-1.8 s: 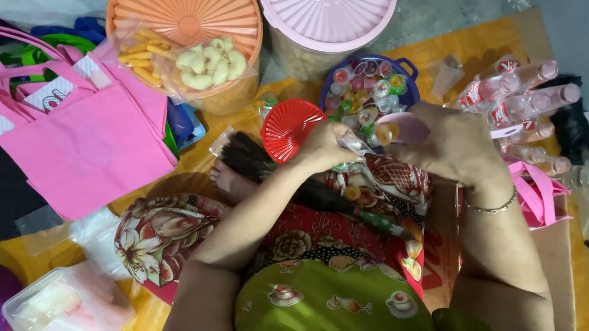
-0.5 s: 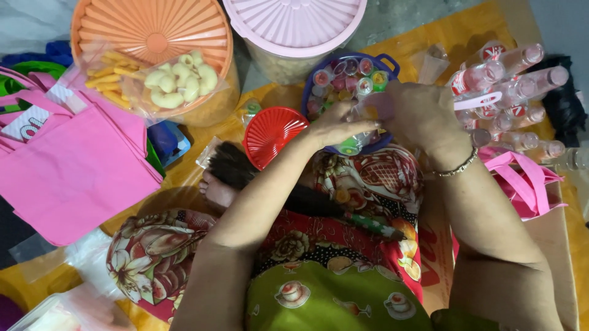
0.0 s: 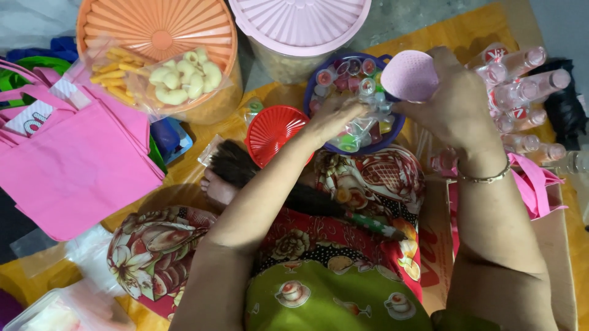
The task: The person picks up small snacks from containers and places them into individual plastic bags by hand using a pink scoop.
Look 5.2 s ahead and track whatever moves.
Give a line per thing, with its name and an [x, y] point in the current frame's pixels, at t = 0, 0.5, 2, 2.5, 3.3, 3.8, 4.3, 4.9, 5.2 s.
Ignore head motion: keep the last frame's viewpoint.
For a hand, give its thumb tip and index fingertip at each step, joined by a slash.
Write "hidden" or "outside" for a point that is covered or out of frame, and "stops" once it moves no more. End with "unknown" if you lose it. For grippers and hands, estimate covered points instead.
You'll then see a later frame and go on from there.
pink plastic scoop: [412, 77] [365, 99] [357, 101] [363, 93] [309, 130] stops
clear zip bag of jelly cups: [359, 129] [349, 133] [320, 138] [285, 133] [254, 159] [205, 186] [170, 218] [203, 192] [223, 181]
left hand: [366, 108]/[373, 111] [354, 104]/[359, 102] [329, 143]/[324, 125] [291, 129]/[285, 122] [257, 146]/[252, 140] [196, 181]/[203, 178] [165, 208]/[162, 210] [188, 184]/[187, 184] [194, 161]/[200, 164]
right hand: [397, 106]/[429, 59] [357, 115]/[369, 85] [340, 128]/[356, 97] [378, 121]/[370, 89] [289, 141]/[289, 114] [220, 176]/[221, 168] [185, 207]/[178, 204] [219, 175]/[222, 175] [229, 149]/[236, 153]

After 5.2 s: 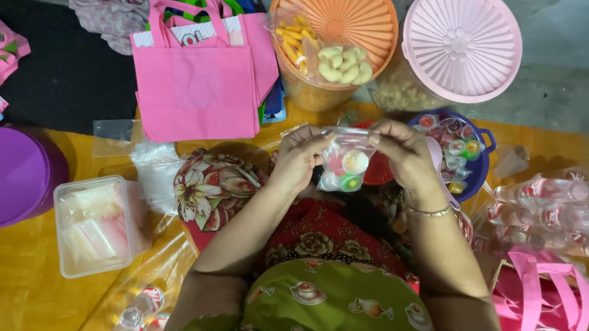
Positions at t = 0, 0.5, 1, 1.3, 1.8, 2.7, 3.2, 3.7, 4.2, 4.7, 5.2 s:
clear zip bag of jelly cups: [346, 160] [347, 159] [347, 154] [342, 148] [341, 148] [346, 147] [352, 146] [352, 170] [347, 162] [341, 152] [349, 148]
left hand: [335, 132]/[332, 138] [352, 137]/[344, 128] [340, 138]/[334, 139] [331, 133]/[327, 132] [340, 136]/[336, 132] [330, 131]/[329, 132] [345, 132]/[348, 129] [353, 158]/[346, 168] [351, 149]/[351, 145] [341, 131]/[344, 130] [346, 124]/[343, 124]
right hand: [370, 137]/[371, 144] [355, 135]/[354, 131] [363, 127]/[364, 127] [364, 121]/[362, 123] [352, 132]/[355, 128] [359, 125]/[363, 125] [371, 121]/[369, 122] [344, 154]/[350, 147] [349, 129]/[350, 130] [350, 137]/[353, 137] [373, 116]/[371, 120]

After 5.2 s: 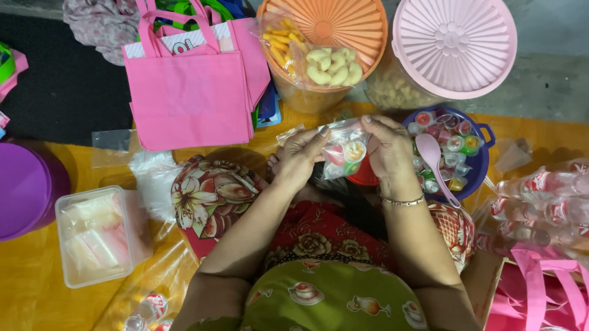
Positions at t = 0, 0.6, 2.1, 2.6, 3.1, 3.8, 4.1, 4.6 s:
clear zip bag of jelly cups: [344, 149] [326, 121] hidden [324, 42] stops
small clear plastic bag: hidden hidden hidden hidden hidden hidden [150, 164] [167, 167]
left hand: [337, 126]/[335, 126] [296, 99]/[308, 103] [299, 55]/[284, 40] [335, 152]/[322, 143] [218, 142]/[215, 142] [189, 165]/[168, 171] [189, 167]/[173, 170] [165, 153]/[161, 161]
right hand: [365, 117]/[364, 120] [339, 145]/[339, 127] [430, 112]/[427, 101] [409, 184]/[405, 174] [383, 198]/[384, 186] [376, 205]/[375, 199] [376, 209]/[374, 197] [370, 204]/[370, 192]

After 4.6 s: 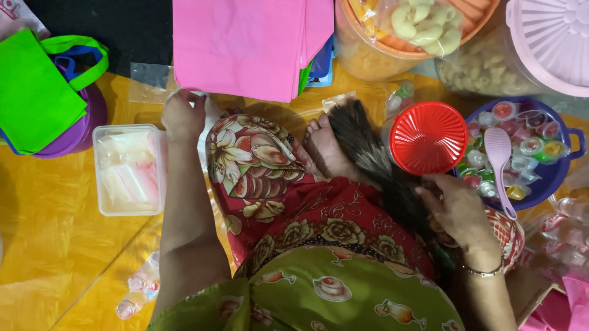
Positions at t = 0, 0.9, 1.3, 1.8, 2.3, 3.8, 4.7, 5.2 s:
pink plastic scoop: [498, 154] [498, 154] [498, 154] [498, 154] [498, 154] hidden [503, 155] [514, 147]
small clear plastic bag: [202, 110] [371, 161] [383, 178] [367, 177] [385, 174] [364, 161] [377, 161] [382, 151]
round red ribbed lid: [428, 137] [428, 137] [428, 137] [428, 137] [428, 137] [528, 144] outside outside
left hand: [202, 95]/[197, 103] [378, 118]/[376, 113] [401, 151]/[402, 149] [387, 161]/[382, 156] [390, 175]/[400, 150] [370, 165]/[372, 152] [385, 165]/[398, 154] [391, 155]/[411, 126]
right hand: [419, 192]/[420, 178] [395, 154]/[391, 132] [406, 141]/[416, 158] [396, 163]/[401, 157] [390, 174]/[392, 172] [479, 175]/[564, 123] [512, 163]/[518, 182] [519, 172]/[521, 172]

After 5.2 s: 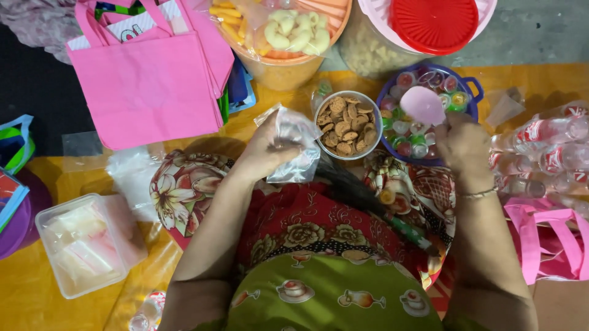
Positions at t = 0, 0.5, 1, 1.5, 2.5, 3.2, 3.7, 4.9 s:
pink plastic scoop: [426, 108] [361, 107] [365, 107] [370, 107] [364, 112] [379, 115] [378, 123] [385, 108]
small clear plastic bag: [295, 149] [297, 155] [298, 159] [297, 156] [293, 157] [303, 157] [301, 163] [315, 158]
left hand: [304, 150]/[310, 119] [305, 151]/[307, 145] [304, 160]/[305, 143] [304, 156]/[304, 144] [302, 155]/[300, 145] [310, 156]/[309, 142] [316, 147]/[321, 141] [321, 158]/[320, 146]
right hand: [437, 128]/[440, 127] [377, 105]/[370, 104] [380, 109]/[378, 109] [388, 104]/[382, 106] [340, 128]/[366, 102] [366, 123]/[386, 103] [359, 134]/[381, 113] [370, 118]/[396, 110]

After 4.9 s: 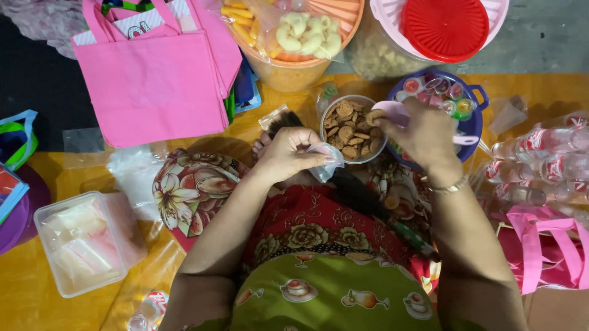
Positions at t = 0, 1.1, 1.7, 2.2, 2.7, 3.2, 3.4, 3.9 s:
pink plastic scoop: [394, 113] [381, 148] [388, 133] [385, 140] [393, 136] [394, 145] [390, 140] [371, 136]
small clear plastic bag: [323, 161] [347, 155] [353, 152] [352, 149] [348, 153] [349, 158] [350, 155] [353, 154]
small brown cookie: [375, 117] [362, 147] hidden hidden [330, 171] [329, 167] [324, 161] hidden
left hand: [330, 162]/[328, 149] [358, 160]/[367, 139] [359, 147]/[363, 130] [362, 143]/[362, 124] [353, 167]/[359, 142] [350, 160]/[358, 142] [342, 150]/[349, 139] [366, 180]/[356, 122]
right hand: [378, 123]/[405, 115] [365, 158]/[395, 144] [372, 140]/[382, 132] [372, 153]/[384, 121] [376, 162]/[380, 130] [379, 173]/[377, 138] [382, 163]/[384, 133] [361, 153]/[363, 122]

